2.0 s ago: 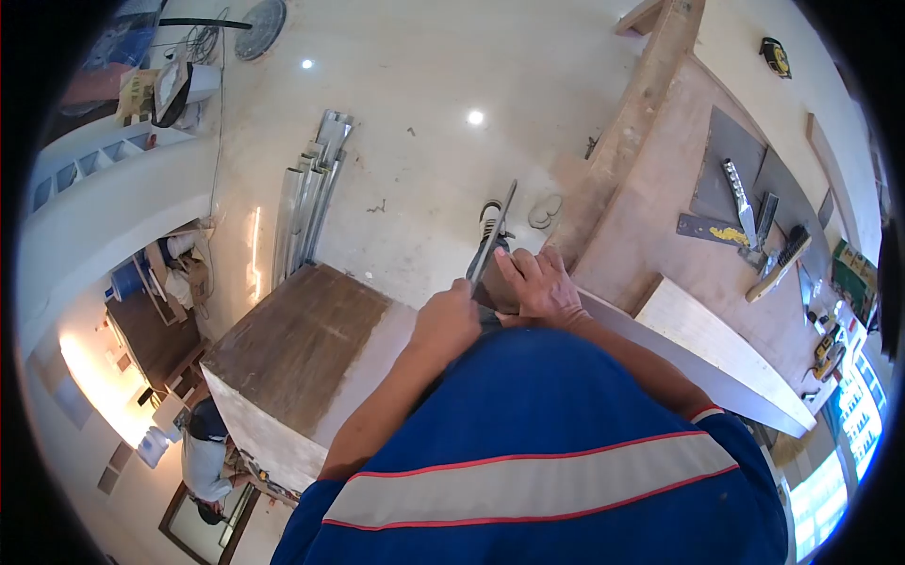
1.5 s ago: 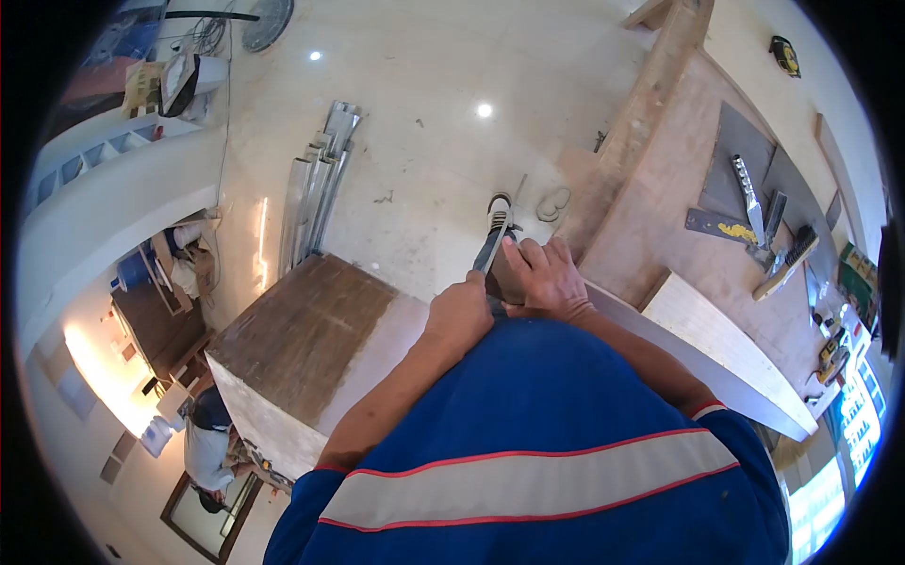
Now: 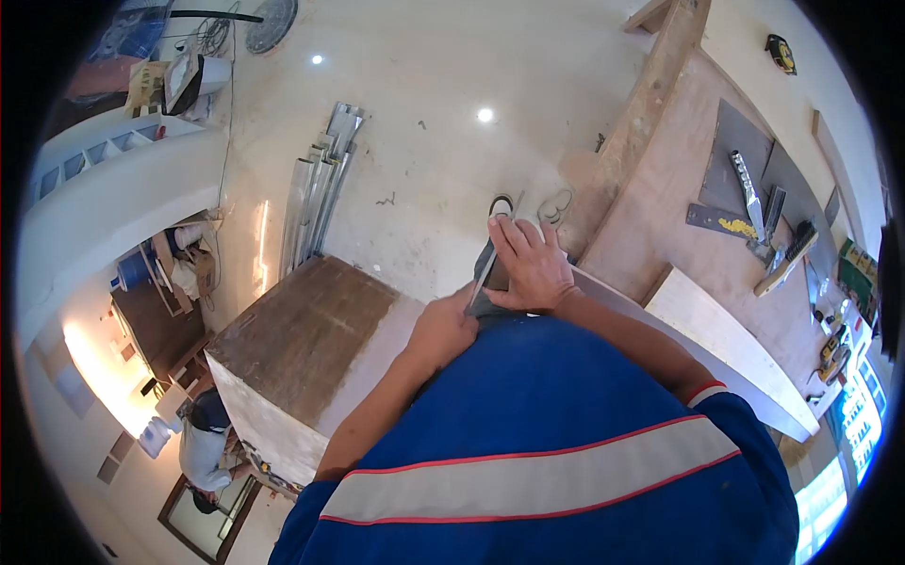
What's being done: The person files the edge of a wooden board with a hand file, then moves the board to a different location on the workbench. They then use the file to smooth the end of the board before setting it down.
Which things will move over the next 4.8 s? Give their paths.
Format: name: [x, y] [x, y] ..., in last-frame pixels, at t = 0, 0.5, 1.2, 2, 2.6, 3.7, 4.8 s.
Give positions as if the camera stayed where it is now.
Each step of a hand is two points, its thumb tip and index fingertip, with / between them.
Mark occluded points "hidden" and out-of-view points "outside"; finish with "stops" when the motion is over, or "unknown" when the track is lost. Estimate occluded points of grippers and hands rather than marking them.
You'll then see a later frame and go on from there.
long metal hand file with black and yellow handle: [477, 288] [487, 265] [477, 291] [482, 279] [480, 287] [475, 293] [397, 293]
left hand: [475, 319]/[481, 279] [479, 292]/[486, 262] [461, 325]/[476, 290] [473, 309]/[475, 275] [474, 322]/[471, 285] [465, 339]/[466, 293] [398, 321]/[397, 292]
right hand: [496, 289]/[497, 221] [495, 293]/[489, 236] [493, 291]/[493, 236] [491, 291]/[492, 229] [493, 291]/[492, 229] [488, 290]/[493, 226] [474, 289]/[485, 254]

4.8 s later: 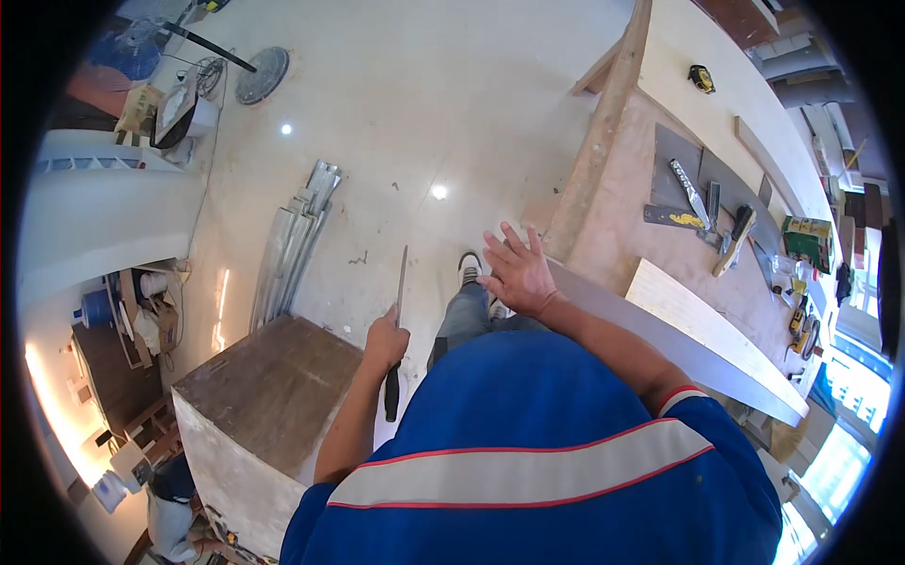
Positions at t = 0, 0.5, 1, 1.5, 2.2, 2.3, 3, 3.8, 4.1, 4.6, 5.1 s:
long metal hand file with black and yellow handle: [399, 308] [429, 357] [464, 291] [487, 303] [490, 298] [492, 301] [491, 296] [486, 292] [550, 335] [475, 297] [478, 292]
left hand: [402, 334]/[397, 310] [409, 400]/[412, 363] [426, 311]/[443, 292] [457, 307]/[498, 311] [475, 309]/[503, 307] [477, 309]/[504, 311] [472, 300]/[500, 300] [465, 294]/[498, 298] [531, 330]/[564, 334] [446, 285]/[479, 291] [449, 293]/[483, 298]
right hand: [481, 285]/[489, 253] [557, 328]/[576, 297] [584, 334]/[617, 343] [511, 314]/[536, 313] [500, 304]/[521, 305] [500, 308]/[526, 311] [504, 305]/[518, 307] [495, 296]/[518, 310] [509, 308]/[517, 312] [472, 305]/[501, 306] [482, 296]/[516, 310]

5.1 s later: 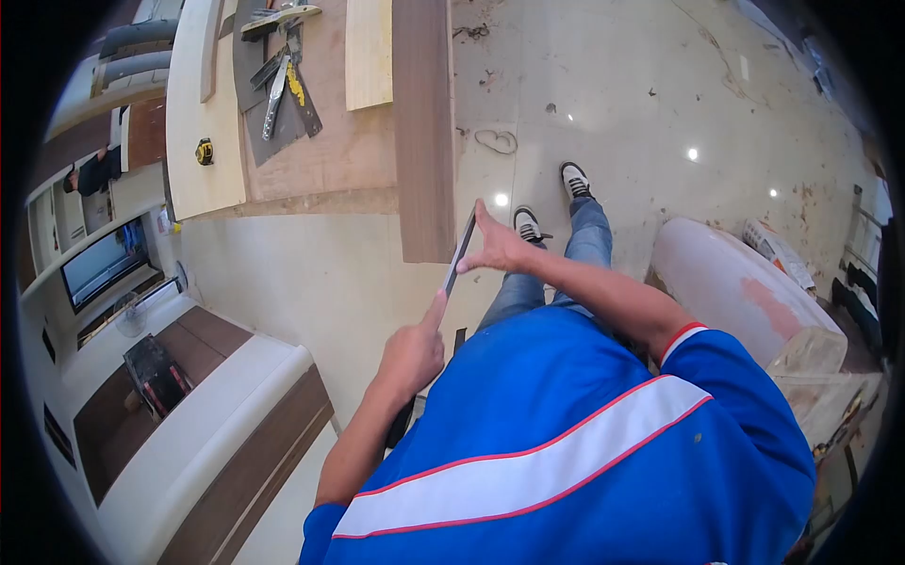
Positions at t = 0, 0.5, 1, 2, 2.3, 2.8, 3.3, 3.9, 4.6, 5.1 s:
long metal hand file with black and yellow handle: [447, 287] [460, 297] [421, 354] [430, 382] [411, 380] [353, 311] [325, 283] [325, 288] [343, 272] [324, 269]
left hand: [435, 339]/[440, 293] [446, 343]/[449, 299] [423, 384]/[416, 356] [429, 386]/[435, 377] [421, 391]/[414, 381] [356, 328]/[353, 310] [316, 301]/[321, 281] [300, 319]/[310, 294] [309, 289]/[329, 269] [296, 285]/[315, 266]
right hand: [456, 273]/[483, 199] [479, 262]/[499, 201] [454, 259]/[449, 265] [458, 263]/[451, 262] [454, 267]/[448, 271] [425, 250]/[422, 254] [426, 259]/[424, 264] [433, 254]/[429, 260] [449, 262]/[450, 262] [449, 258]/[453, 261]

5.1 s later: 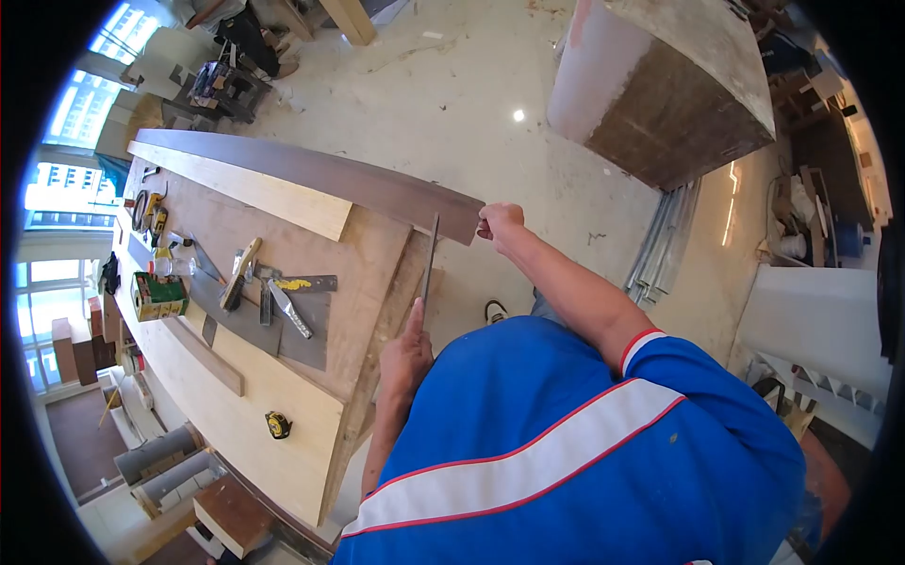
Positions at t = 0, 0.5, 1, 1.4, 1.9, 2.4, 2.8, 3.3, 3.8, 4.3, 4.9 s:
right hand: [480, 213]/[483, 211] [488, 217]/[489, 219] [477, 216]/[479, 217] [476, 222]/[482, 217] [486, 228]/[491, 228] [477, 229]/[479, 222] [479, 225]/[485, 217] [476, 226]/[488, 215] [473, 234]/[474, 226] [489, 214]/[489, 210] [482, 210]/[487, 208]

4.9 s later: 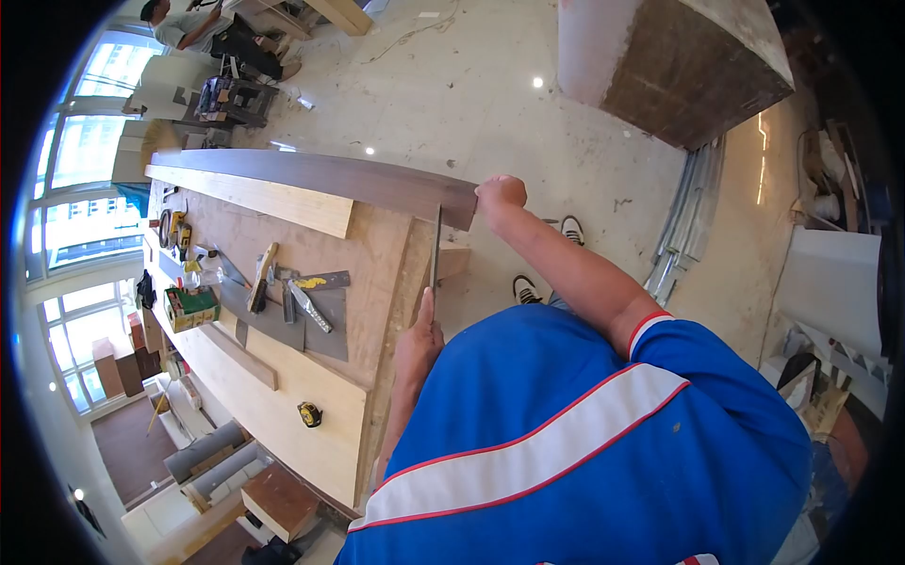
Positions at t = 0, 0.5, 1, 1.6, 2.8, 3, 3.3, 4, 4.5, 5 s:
long metal hand file with black and yellow handle: [433, 280] [434, 280] [434, 279] [434, 281] [433, 279] [434, 280] [428, 278] [460, 227] [474, 218] [474, 218]
left hand: [435, 327]/[425, 291] [437, 328]/[426, 290] [437, 326]/[427, 291] [438, 327]/[427, 291] [437, 328]/[427, 290] [437, 326]/[426, 290] [428, 327]/[421, 289] [443, 265]/[451, 229] [456, 246]/[467, 213] [454, 249]/[464, 213]
right hand: [480, 192]/[484, 189] [476, 190]/[480, 184] [489, 201]/[493, 193] [479, 192]/[483, 188] [480, 230]/[486, 218] [473, 220]/[480, 208] [476, 203]/[486, 199] [463, 211]/[468, 189] [462, 210]/[467, 189] [461, 207]/[463, 181]

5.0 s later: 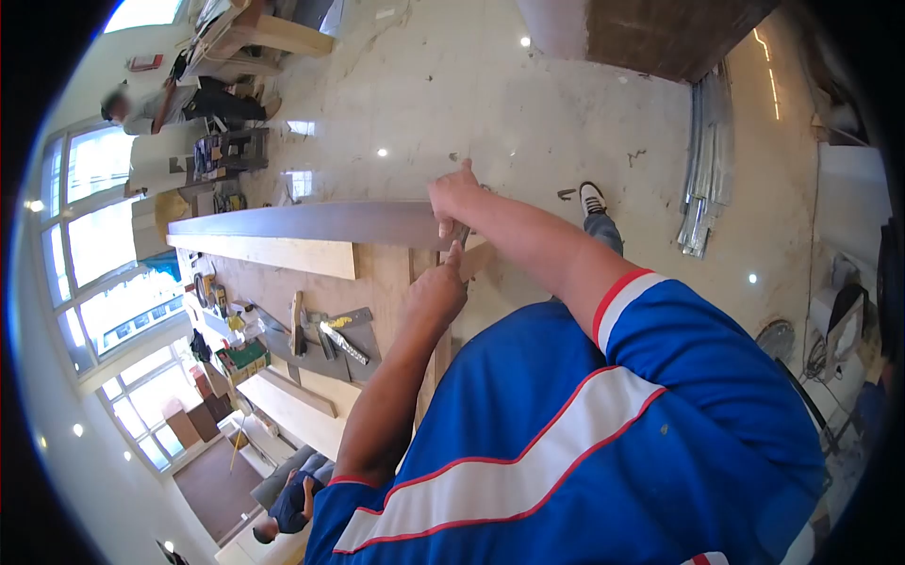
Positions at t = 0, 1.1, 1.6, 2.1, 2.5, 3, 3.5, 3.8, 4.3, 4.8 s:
long metal hand file with black and yellow handle: [461, 242] [451, 237] [460, 242] [457, 250] [453, 249] [457, 250] [461, 241] [452, 256] [450, 262] [456, 254]
left hand: [446, 283]/[449, 241] [443, 272]/[447, 238] [445, 277]/[448, 242] [448, 284]/[447, 252] [446, 282]/[444, 250] [451, 281]/[448, 249] [456, 276]/[456, 246] [441, 299]/[443, 260] [436, 304]/[439, 266] [448, 283]/[447, 252]
right hand: [446, 234]/[444, 203] [442, 226]/[442, 202] [444, 226]/[442, 200] [446, 229]/[444, 203] [477, 215]/[500, 221] [467, 205]/[453, 216] [463, 204]/[448, 216] [464, 205]/[446, 216] [473, 199]/[458, 212] [465, 196]/[477, 202]

